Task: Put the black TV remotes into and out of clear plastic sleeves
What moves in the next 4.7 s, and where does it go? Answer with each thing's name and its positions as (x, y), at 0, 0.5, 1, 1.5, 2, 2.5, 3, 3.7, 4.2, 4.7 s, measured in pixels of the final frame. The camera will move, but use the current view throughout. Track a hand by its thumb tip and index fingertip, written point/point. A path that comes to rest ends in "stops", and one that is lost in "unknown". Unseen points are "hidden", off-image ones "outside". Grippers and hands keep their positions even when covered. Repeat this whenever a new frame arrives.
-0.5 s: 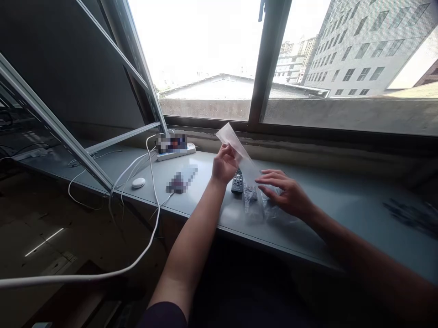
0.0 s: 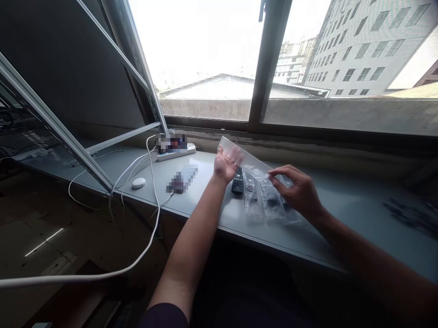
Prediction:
clear plastic sleeve: (245, 161) (240, 160) (243, 159) (248, 161) (246, 159) (248, 161) (256, 164) (247, 165) (242, 158) (221, 154)
left hand: (224, 142)/(234, 143) (248, 149)/(254, 153) (248, 155)/(252, 157) (254, 157)/(259, 160) (251, 156)/(256, 158) (256, 159)/(261, 162) (248, 153)/(258, 156) (221, 150)/(229, 145) (237, 148)/(242, 148) (219, 151)/(222, 142)
right hand: (271, 176)/(267, 175) (268, 180)/(259, 168) (263, 185)/(256, 170) (265, 184)/(257, 170) (263, 186)/(258, 166) (262, 187)/(255, 170) (262, 187)/(255, 175) (261, 189)/(254, 179) (258, 183)/(253, 171) (247, 175)/(242, 164)

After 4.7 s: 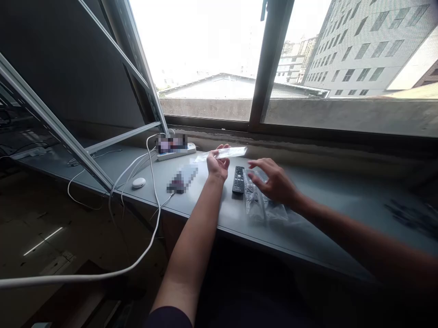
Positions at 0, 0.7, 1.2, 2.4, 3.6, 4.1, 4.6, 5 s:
black TV remote: (238, 179) (237, 180) (241, 166) (270, 165) (275, 169) (276, 166) (273, 162) (272, 166)
right hand: (248, 176)/(243, 165) (225, 178)/(227, 180) (235, 166)/(235, 164) (275, 164)/(272, 163) (278, 161)/(267, 163) (275, 164)/(265, 163) stops

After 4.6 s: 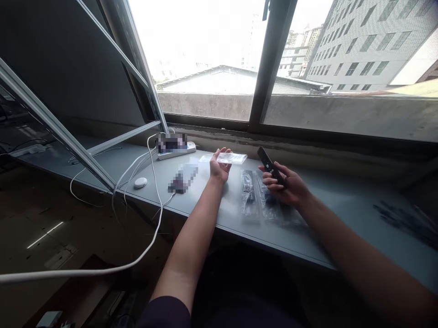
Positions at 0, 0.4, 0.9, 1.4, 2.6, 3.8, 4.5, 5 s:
right hand: (273, 166)/(261, 165) (273, 167)/(261, 164) (274, 168)/(260, 166) (274, 165)/(262, 166) (272, 165)/(262, 164) (263, 175)/(264, 168) (259, 178)/(260, 170) (270, 164)/(268, 166)

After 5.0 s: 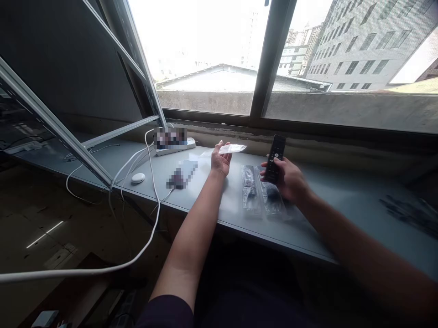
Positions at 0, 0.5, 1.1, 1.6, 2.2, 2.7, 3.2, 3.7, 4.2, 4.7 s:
black TV remote: (274, 159) (273, 163) (271, 159) (269, 164) (273, 161) (265, 167) (270, 166) (271, 161) (261, 168) (257, 172)
right hand: (272, 157)/(270, 159) (275, 157)/(266, 159) (262, 168)/(266, 160) (259, 171)/(261, 163) (279, 153)/(263, 156) (265, 168)/(266, 162) (262, 169)/(264, 161) (269, 160)/(270, 151) (261, 165)/(260, 160) (256, 169)/(254, 166)

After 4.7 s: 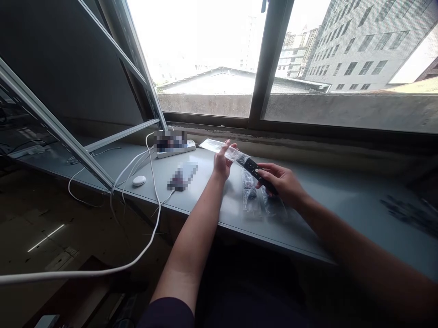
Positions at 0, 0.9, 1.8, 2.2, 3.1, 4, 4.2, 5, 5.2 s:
clear plastic sleeve: (223, 150) (226, 145) (224, 146) (229, 147) (232, 149) (236, 150) (238, 151) (242, 147) (243, 148)
black TV remote: (257, 173) (255, 165) (251, 163) (247, 160) (246, 160) (247, 158) (248, 158) (251, 154) (251, 155)
left hand: (230, 142)/(230, 140) (246, 148)/(245, 147) (242, 146)/(240, 144) (244, 147)/(243, 145) (252, 153)/(254, 152) (243, 146)/(240, 150) (247, 149)/(244, 152) unknown
right hand: (256, 170)/(254, 167) (260, 167)/(260, 164) (258, 169)/(261, 168) (258, 170)/(260, 167) (258, 171)/(259, 167) (259, 168)/(262, 166) (259, 168)/(262, 166) (264, 166)/(267, 164) (265, 165)/(268, 163)

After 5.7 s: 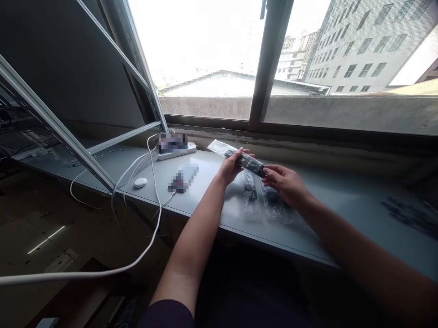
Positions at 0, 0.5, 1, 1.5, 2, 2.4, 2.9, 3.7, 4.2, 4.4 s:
clear plastic sleeve: (236, 158) (229, 155) (230, 154) (232, 155) (234, 155) (232, 154) (235, 155) (244, 158) stops
black TV remote: (244, 162) (237, 157) (234, 156) (233, 155) (230, 152) (225, 152) (227, 152) (236, 158) stops
left hand: (244, 147)/(249, 150) (233, 144)/(235, 147) (242, 149)/(244, 151) (250, 154)/(252, 156) (255, 158)/(258, 163) (249, 153)/(251, 151) (250, 153)/(253, 152) (240, 151)/(237, 155) (238, 150)/(232, 150) (234, 148)/(231, 151)
right hand: (261, 169)/(263, 169) (263, 167)/(262, 166) (258, 173)/(253, 169) (257, 179)/(249, 171) (255, 181)/(247, 170) (263, 169)/(257, 166) (261, 170)/(253, 165) (272, 162)/(264, 162) (276, 160)/(269, 160) (276, 160)/(270, 160)

